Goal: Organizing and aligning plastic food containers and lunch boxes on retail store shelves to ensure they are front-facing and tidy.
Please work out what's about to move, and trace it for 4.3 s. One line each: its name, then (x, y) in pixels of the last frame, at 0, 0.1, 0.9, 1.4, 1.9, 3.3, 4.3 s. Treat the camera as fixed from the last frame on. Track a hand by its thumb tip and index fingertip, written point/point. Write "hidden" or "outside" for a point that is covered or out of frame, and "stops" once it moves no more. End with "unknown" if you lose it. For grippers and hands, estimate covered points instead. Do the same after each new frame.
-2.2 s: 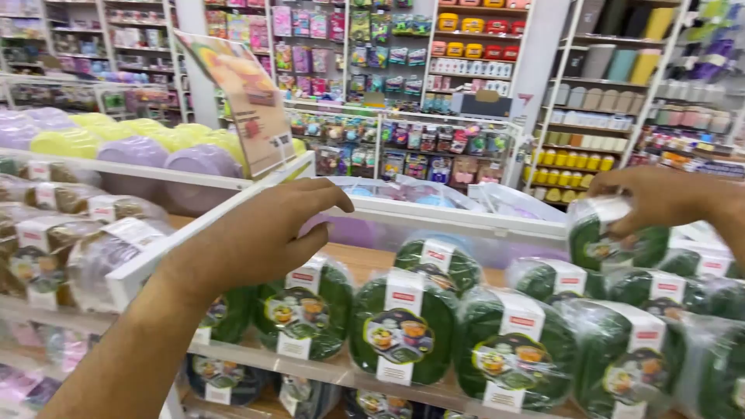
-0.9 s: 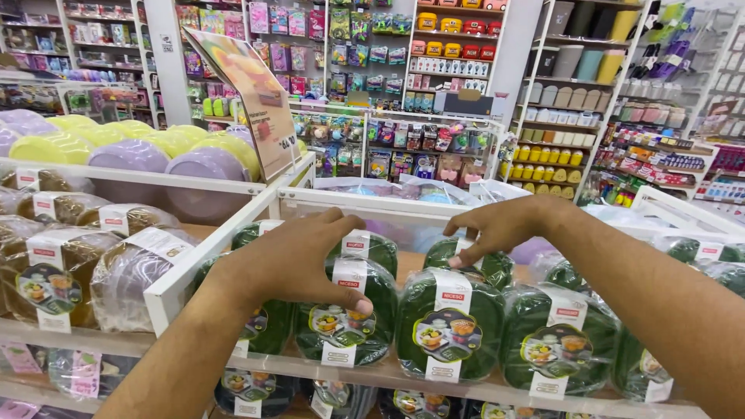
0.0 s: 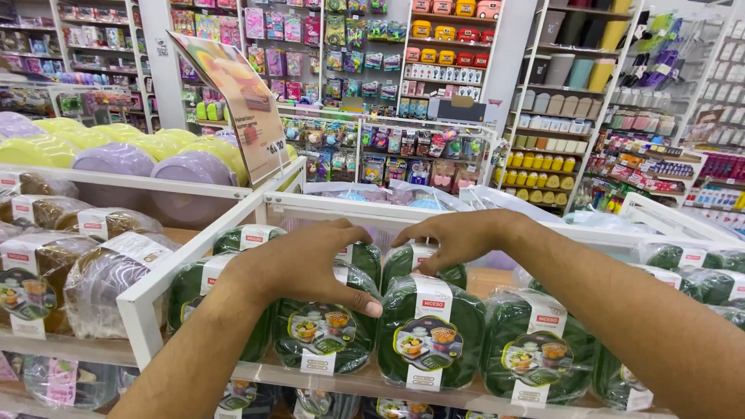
green wrapped lunch box: (421, 265) (423, 264) (399, 261) (399, 261) (399, 261) (399, 261) hidden
green wrapped lunch box: hidden hidden (672, 257) (672, 257) hidden (678, 259) (677, 198)
left hand: (381, 314)/(371, 246) (381, 312)/(370, 243) (583, 323)/(561, 277) (593, 291)/(572, 267) (486, 265)/(488, 251) (587, 307)/(550, 300) (525, 264)/(517, 260)
right hand: (415, 271)/(393, 248) (403, 267)/(390, 251) (684, 241)/(662, 230) (682, 263)/(653, 242) (597, 270)/(548, 244) (676, 269)/(671, 248) (700, 186)/(676, 160)

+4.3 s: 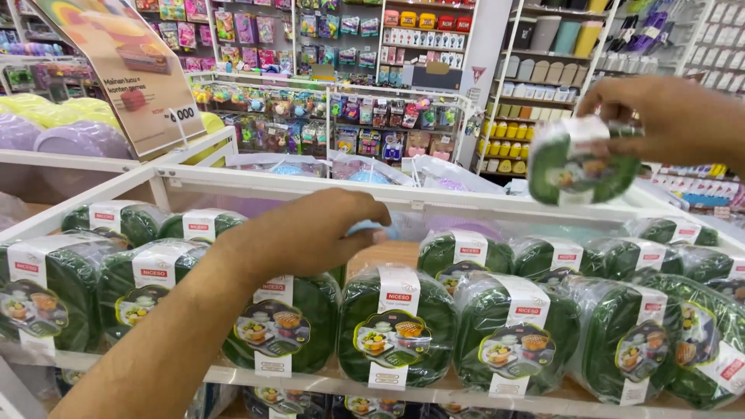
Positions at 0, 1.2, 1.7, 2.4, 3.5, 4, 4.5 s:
green wrapped lunch box: hidden (326, 240) (325, 240) (321, 241) hidden (339, 250) (339, 250)
green wrapped lunch box: (582, 163) (377, 214) (377, 235) (380, 240) (389, 238) stops
green wrapped lunch box: (704, 338) (704, 338) (704, 338) (704, 338) (704, 338) (727, 348) (733, 380)
left hand: (385, 236)/(388, 232) (314, 236)/(326, 225) (306, 238)/(322, 225) (324, 251)/(329, 228) (460, 270)/(452, 225) (697, 333)/(709, 291) (528, 337)/(526, 269)
right hand: (608, 149)/(588, 120) (390, 196)/(373, 170) (382, 231)/(371, 211) (388, 252)/(373, 215) outside outside (636, 358)/(619, 280)

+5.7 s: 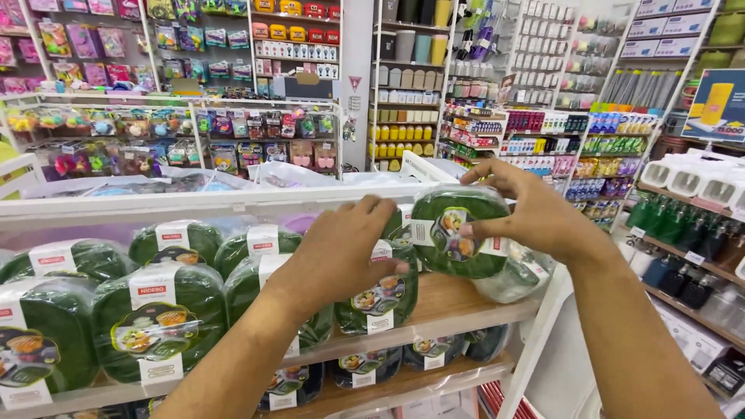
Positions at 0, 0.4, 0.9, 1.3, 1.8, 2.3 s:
green wrapped lunch box: (458, 233) (461, 216) (448, 186) (460, 207) (457, 217) (452, 277)
green wrapped lunch box: (516, 274) (516, 274) (473, 261) (485, 269) (545, 223) (515, 249)
left hand: (394, 270)/(394, 214) (463, 236)/(437, 165) (443, 213)/(407, 162) (450, 228)/(435, 172) (445, 234)/(428, 186) (443, 277)/(427, 244)
right hand: (461, 237)/(461, 187) (538, 153)/(511, 176) (454, 276)/(503, 256) (503, 261)/(520, 244) (543, 225)/(587, 204) (506, 237)/(532, 212)

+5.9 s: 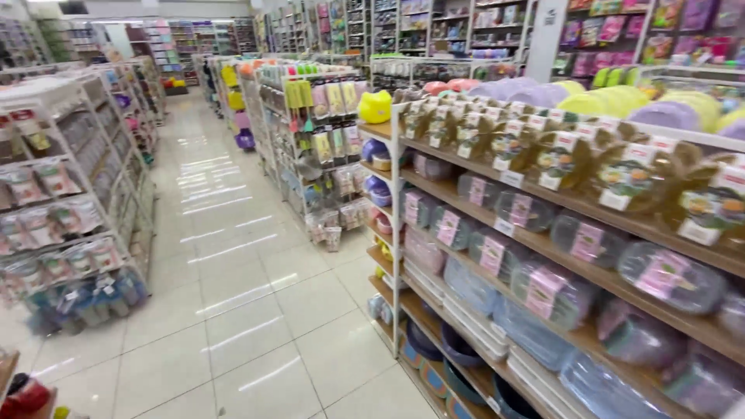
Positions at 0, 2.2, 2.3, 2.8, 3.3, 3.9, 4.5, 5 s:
clear container set with pink label: (419, 209) (423, 171) (421, 173) (420, 172) (404, 171) (423, 178) (419, 174) (415, 173)
clear container set with pink label: (451, 226) (451, 226) (451, 226) (451, 226) (451, 226) (451, 226) (451, 226) (485, 206)

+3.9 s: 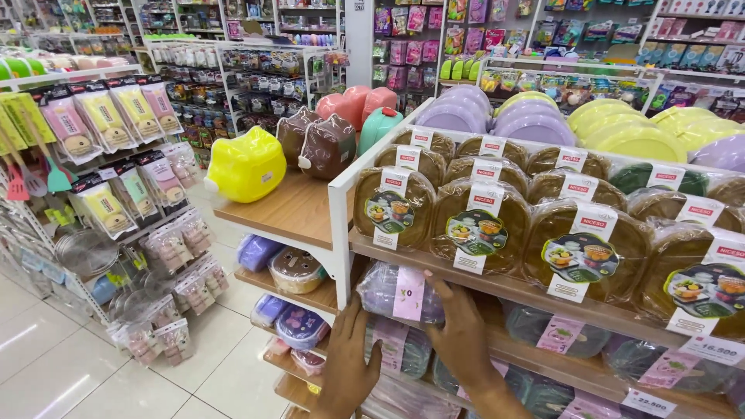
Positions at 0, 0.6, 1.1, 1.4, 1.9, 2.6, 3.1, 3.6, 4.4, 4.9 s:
clear container set with pink label: (404, 293) (394, 287) (386, 287) stops
clear container set with pink label: (556, 332) (556, 332) (548, 328) (543, 331) (489, 321) (470, 311) (474, 309) (466, 310) stops
clear container set with pink label: (663, 367) (663, 367) (663, 367) (663, 367) (663, 367) (654, 364) (622, 352) (599, 356) (578, 335) (569, 334)
clear container set with pink label: outside outside outside outside outside outside outside outside outside (699, 382)
left hand: (377, 344)/(369, 304) (379, 321)/(374, 281) (414, 305)/(403, 274) (492, 347)/(493, 305) (413, 322)/(424, 284) (452, 337)/(474, 297) (497, 364)/(503, 310) (557, 369)/(579, 322) (577, 341)/(585, 323) (575, 347)/(584, 317)
right hand: (425, 324)/(432, 275) (410, 294)/(427, 288) (573, 363)/(592, 324) (573, 352)/(590, 321) (514, 326)/(523, 314) (677, 390)/(707, 353) (663, 353)/(668, 339) (646, 363)/(644, 343) outside outside

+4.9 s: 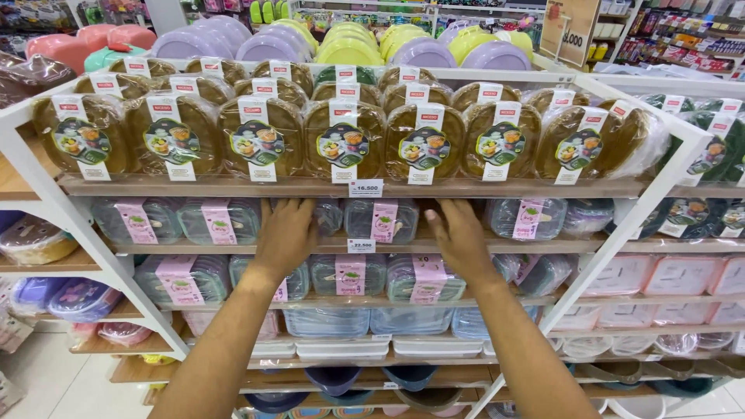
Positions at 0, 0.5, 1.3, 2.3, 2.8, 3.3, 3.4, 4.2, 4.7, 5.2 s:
clear container set with pink label: (527, 218) (518, 223) (450, 224) (453, 219) (441, 226) stops
left hand: (313, 226)/(317, 201) (403, 238)/(401, 206) (440, 238)/(443, 211) (468, 235)/(469, 206) (503, 242)/(516, 215) (502, 242)/(515, 215) (502, 242)/(516, 214) (500, 242)/(516, 215) (511, 240)/(516, 217) (498, 227)/(509, 214)
right hand: (435, 217)/(433, 198) (541, 238)/(557, 203) (512, 197)/(502, 193) (561, 216)/(556, 206) (569, 214)/(587, 227) (564, 210)/(587, 216) (569, 209)/(587, 211) (567, 190)/(582, 189) (551, 197)/(565, 196) (564, 218)/(595, 210)

